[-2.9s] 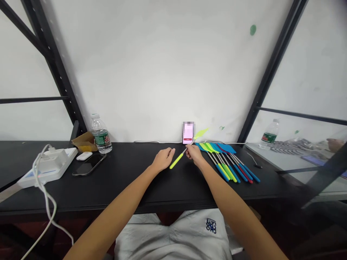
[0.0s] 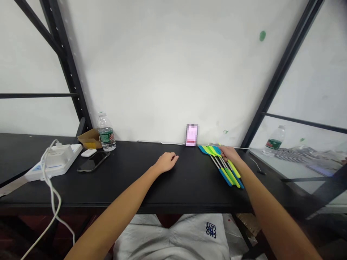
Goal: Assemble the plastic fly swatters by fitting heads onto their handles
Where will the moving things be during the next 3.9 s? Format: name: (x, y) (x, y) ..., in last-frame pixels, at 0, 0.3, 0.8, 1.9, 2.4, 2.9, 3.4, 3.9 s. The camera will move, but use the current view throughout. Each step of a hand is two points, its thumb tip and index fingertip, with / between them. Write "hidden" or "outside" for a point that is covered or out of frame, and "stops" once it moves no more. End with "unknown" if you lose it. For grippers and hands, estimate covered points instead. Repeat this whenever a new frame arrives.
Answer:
metal swatter rod: (223, 156) (226, 158) hidden (227, 162) stops
lime green handle grip: (234, 169) (242, 175) (240, 178) stops
left hand: (178, 157)/(175, 162) (177, 157)/(174, 162) (177, 157)/(175, 162) (165, 153)/(157, 149) (164, 152)/(154, 149) (170, 157)/(163, 150) (170, 157)/(160, 150) (170, 157)/(158, 149)
right hand: (217, 146)/(222, 152) (219, 157)/(225, 161) (220, 158)/(221, 161) (179, 159)/(180, 162) (172, 160)/(176, 153) (170, 162)/(175, 153) (171, 162)/(177, 153) (205, 155)/(218, 149)

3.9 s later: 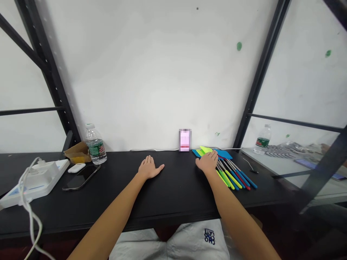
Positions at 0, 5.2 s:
metal swatter rod: (221, 165) (178, 160)
lime green handle grip: (234, 180) (161, 166)
left hand: (164, 165)/(152, 158) (165, 165)/(164, 165)
right hand: (199, 159)/(211, 152) (189, 151)/(193, 156)

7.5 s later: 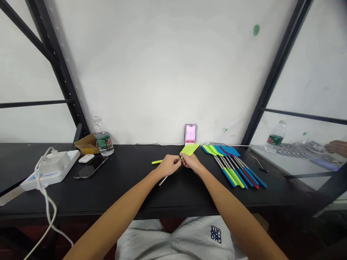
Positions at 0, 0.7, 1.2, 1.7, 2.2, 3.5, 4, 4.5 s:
lime green swatter head: (190, 149) (191, 148) (211, 147) (192, 151) stops
metal swatter rod: (170, 170) (172, 169) (175, 164) (176, 165) (176, 167) (165, 164) (165, 164) (164, 158)
right hand: (181, 155)/(183, 160) (181, 155)/(184, 157) (201, 148)/(203, 151) (192, 155)/(195, 159) (195, 158)/(198, 159) (196, 158)/(196, 157) stops

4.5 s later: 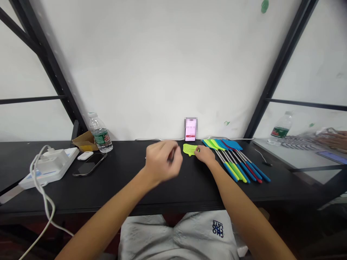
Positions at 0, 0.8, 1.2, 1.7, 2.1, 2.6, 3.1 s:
metal swatter rod: (163, 154) (163, 148) (168, 152) (169, 154) (170, 152) (174, 149) (176, 146)
lime green handle grip: (157, 153) (160, 148) (165, 152) (166, 153) (168, 151) (164, 148) (159, 149)
left hand: (177, 146)/(175, 140) (160, 150)/(158, 150) (166, 155)/(162, 155) (168, 155)/(165, 156) (168, 153)/(167, 153) (166, 149)/(164, 153) (160, 151)/(160, 152)
right hand: (197, 153)/(196, 153) (193, 149)/(197, 151) (194, 145)/(199, 146) (194, 141)/(198, 142) (176, 152)/(177, 150) (183, 148)/(184, 153) (190, 143)/(192, 148)

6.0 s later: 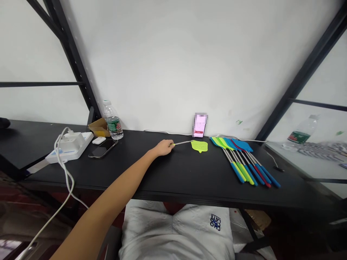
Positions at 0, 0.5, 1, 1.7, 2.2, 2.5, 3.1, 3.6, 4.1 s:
lime green swatter head: (200, 146) (200, 146) (200, 146) (198, 146) (206, 136) (207, 132) (204, 132) stops

